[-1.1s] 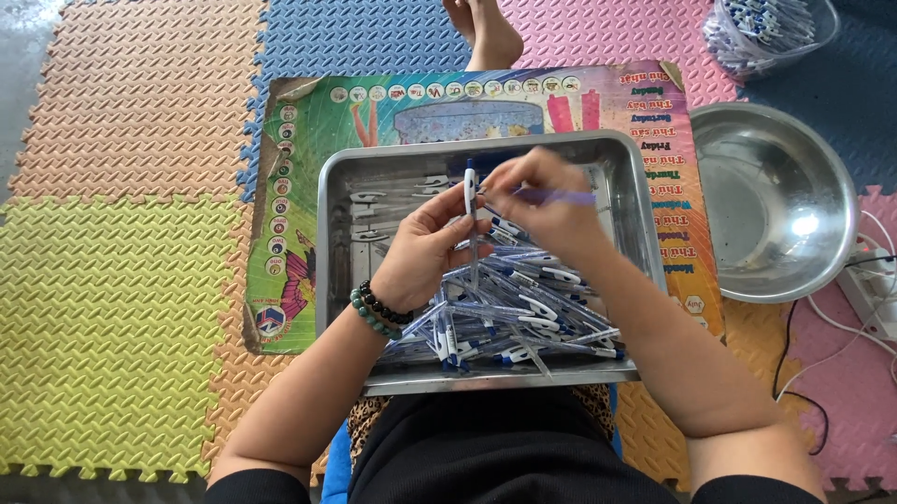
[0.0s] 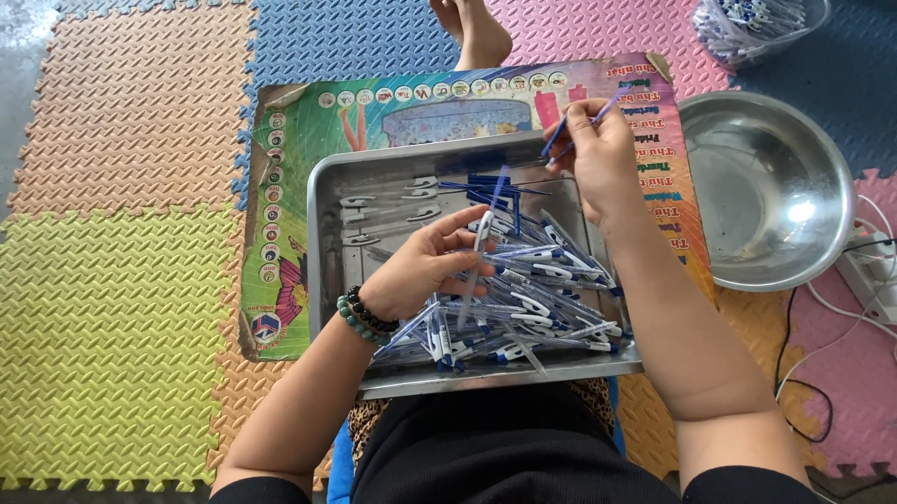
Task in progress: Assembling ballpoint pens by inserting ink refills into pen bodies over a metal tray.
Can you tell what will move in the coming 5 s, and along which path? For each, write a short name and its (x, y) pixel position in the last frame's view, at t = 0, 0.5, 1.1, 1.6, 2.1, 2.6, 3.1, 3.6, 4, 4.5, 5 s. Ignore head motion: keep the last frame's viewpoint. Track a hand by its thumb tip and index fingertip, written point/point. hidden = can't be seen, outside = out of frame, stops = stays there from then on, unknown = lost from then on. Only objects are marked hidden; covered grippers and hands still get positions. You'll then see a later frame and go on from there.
clear pen body with white clip: (475, 263) (475, 265) (436, 220) hidden hidden hidden hidden hidden hidden hidden hidden
thin blue ink refill: (594, 120) (486, 181) (542, 135) (575, 122) (597, 106) (539, 137) (516, 180) (516, 197) (506, 219) (524, 208) (512, 226)
clear pen body with white clip: hidden hidden hidden (417, 248) (419, 234) (446, 208) (459, 222) stops
left hand: (473, 256)/(483, 206) (471, 242)/(481, 195) (410, 190)/(415, 178) (377, 208)/(369, 189) (412, 245)/(418, 226) (442, 213)/(449, 193) (457, 218)/(463, 189) stops
right hand: (580, 104)/(572, 111) (491, 168)/(484, 200) (532, 140)/(533, 141) (568, 139)/(573, 143) (588, 121)/(585, 129) (506, 162)/(511, 154) (466, 203)/(479, 189) (470, 212)/(485, 200) (469, 218)/(482, 214) (472, 212)/(490, 208) (470, 220)/(483, 222)

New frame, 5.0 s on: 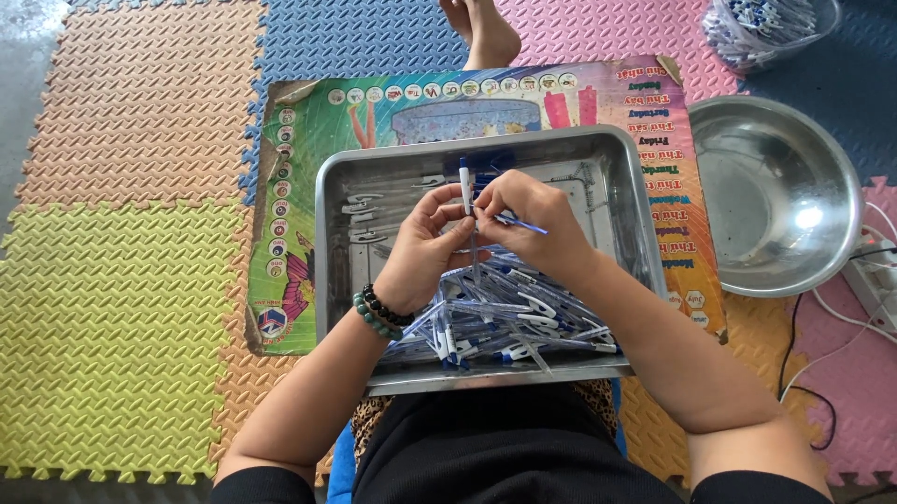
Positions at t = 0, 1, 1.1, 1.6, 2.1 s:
thin blue ink refill: (519, 224) (567, 164) (592, 151) (527, 173) hidden
clear pen body with white clip: (471, 221) (487, 244) (491, 251) (467, 240) (449, 223)
blue pen plunger: (464, 162) (505, 181) (523, 163) hidden hidden
left hand: (468, 217)/(464, 186) (487, 241)/(497, 212) (491, 251)/(503, 225) (467, 227)/(475, 196) (449, 203)/(461, 201)
right hand: (476, 217)/(489, 220) (512, 156)/(506, 164) (546, 126)/(533, 135) (493, 191)/(504, 154) (482, 187)/(470, 210)

